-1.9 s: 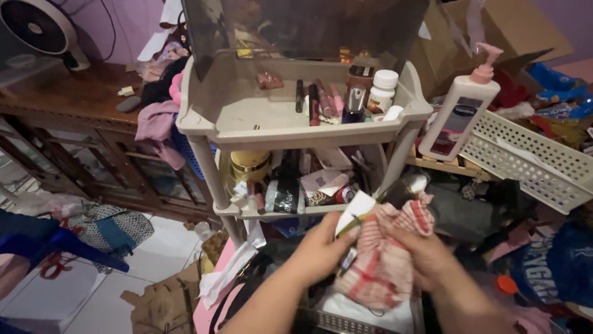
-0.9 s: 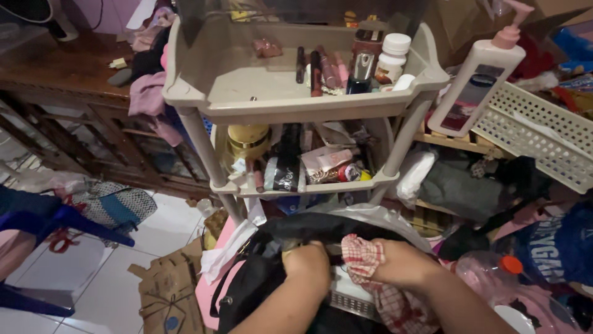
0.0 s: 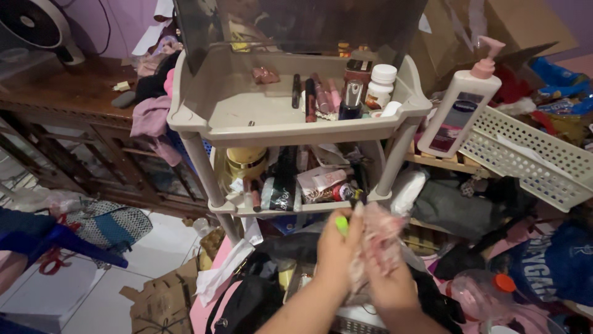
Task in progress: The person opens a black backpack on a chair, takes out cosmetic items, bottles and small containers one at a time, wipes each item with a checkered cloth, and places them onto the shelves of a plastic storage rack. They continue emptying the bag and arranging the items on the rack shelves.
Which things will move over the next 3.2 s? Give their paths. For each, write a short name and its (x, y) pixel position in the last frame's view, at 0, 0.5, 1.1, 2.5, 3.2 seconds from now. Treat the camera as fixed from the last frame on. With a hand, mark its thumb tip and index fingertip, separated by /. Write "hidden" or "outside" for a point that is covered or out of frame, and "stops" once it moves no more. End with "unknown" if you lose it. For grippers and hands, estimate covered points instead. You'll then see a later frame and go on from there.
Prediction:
red and white checkered cloth: (378, 243) (380, 227) (396, 237) (493, 281) outside
lime green and black cosmetic tube: (343, 224) (324, 197) (343, 157) (360, 188) (360, 188)
gray perforated plastic basket: (357, 317) (357, 317) (357, 317) (412, 260) (571, 134)
left hand: (362, 216)/(362, 218) (329, 183)/(329, 181) (359, 147)/(315, 142) (376, 293)/(385, 289) (514, 156)/(537, 128)
right hand: (365, 249)/(374, 224) (375, 228)/(379, 208) (400, 201)/(394, 193) (488, 298)/(476, 281) outside

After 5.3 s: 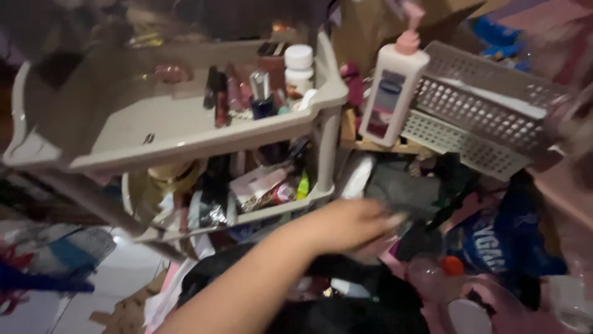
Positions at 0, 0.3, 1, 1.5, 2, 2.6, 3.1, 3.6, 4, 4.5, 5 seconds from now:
red and white checkered cloth: (570, 107) (309, 308) (310, 304) (328, 274) (312, 266) (332, 312) (314, 286) (202, 172) (144, 149) (202, 163) (257, 195)
clear plastic packet with pink item: hidden (266, 299) (262, 292) (252, 257) hidden hidden hidden hidden hidden hidden hidden
white spray bottle with black nozzle: hidden hidden hidden hidden hidden (302, 284) (277, 293) (112, 111) (35, 46) (96, 67) (66, 91)
left hand: (380, 225)/(362, 245) outside/(259, 332) (274, 318)/(262, 280) (276, 292)/(292, 272) (246, 261)/(248, 257) (306, 305)/(288, 279) (267, 327)/(277, 285) (57, 129)/(34, 58) (90, 67)/(37, 39) (130, 104)/(99, 88) (137, 121)/(75, 101)
right hand: (494, 143)/(501, 106) (320, 308)/(314, 283) (296, 320)/(294, 298) (314, 270)/(305, 251) (296, 224)/(293, 201) (315, 306)/(318, 271) (314, 290)/(297, 256) (172, 47)/(161, 55) (110, 80)/(99, 23) (155, 115)/(164, 70) (241, 197)/(238, 132)

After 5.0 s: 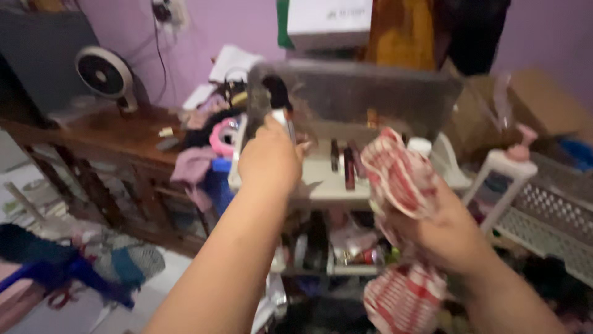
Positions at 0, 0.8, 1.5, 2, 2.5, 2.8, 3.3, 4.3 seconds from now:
red and white checkered cloth: (402, 223) (387, 331) outside (425, 307) (392, 232) (335, 153) (343, 126) (379, 166)
white spray bottle with black nozzle: (281, 119) (315, 155) stops
black Motul spray can: hidden outside outside (372, 322) (306, 119) (300, 123) (287, 114) (276, 125)
left hand: (309, 147)/(275, 126) outside outside outside/(359, 305) (317, 152)/(281, 117) (305, 149)/(280, 119) (294, 142)/(268, 116) (304, 212)/(303, 174)
right hand: (391, 220)/(391, 170) outside/(397, 312) outside (396, 318)/(373, 305) (383, 217)/(394, 185) (343, 162)/(349, 137) (335, 120)/(343, 94) (385, 183)/(371, 149)

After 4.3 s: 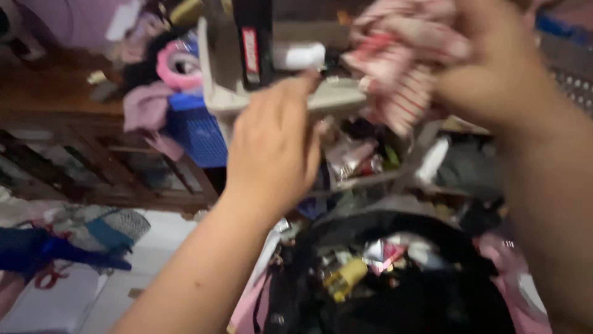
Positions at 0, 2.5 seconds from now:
yellow-capped bottle: (346, 277) (347, 152)
left hand: (312, 137)/(309, 88) (362, 190)/(348, 138)

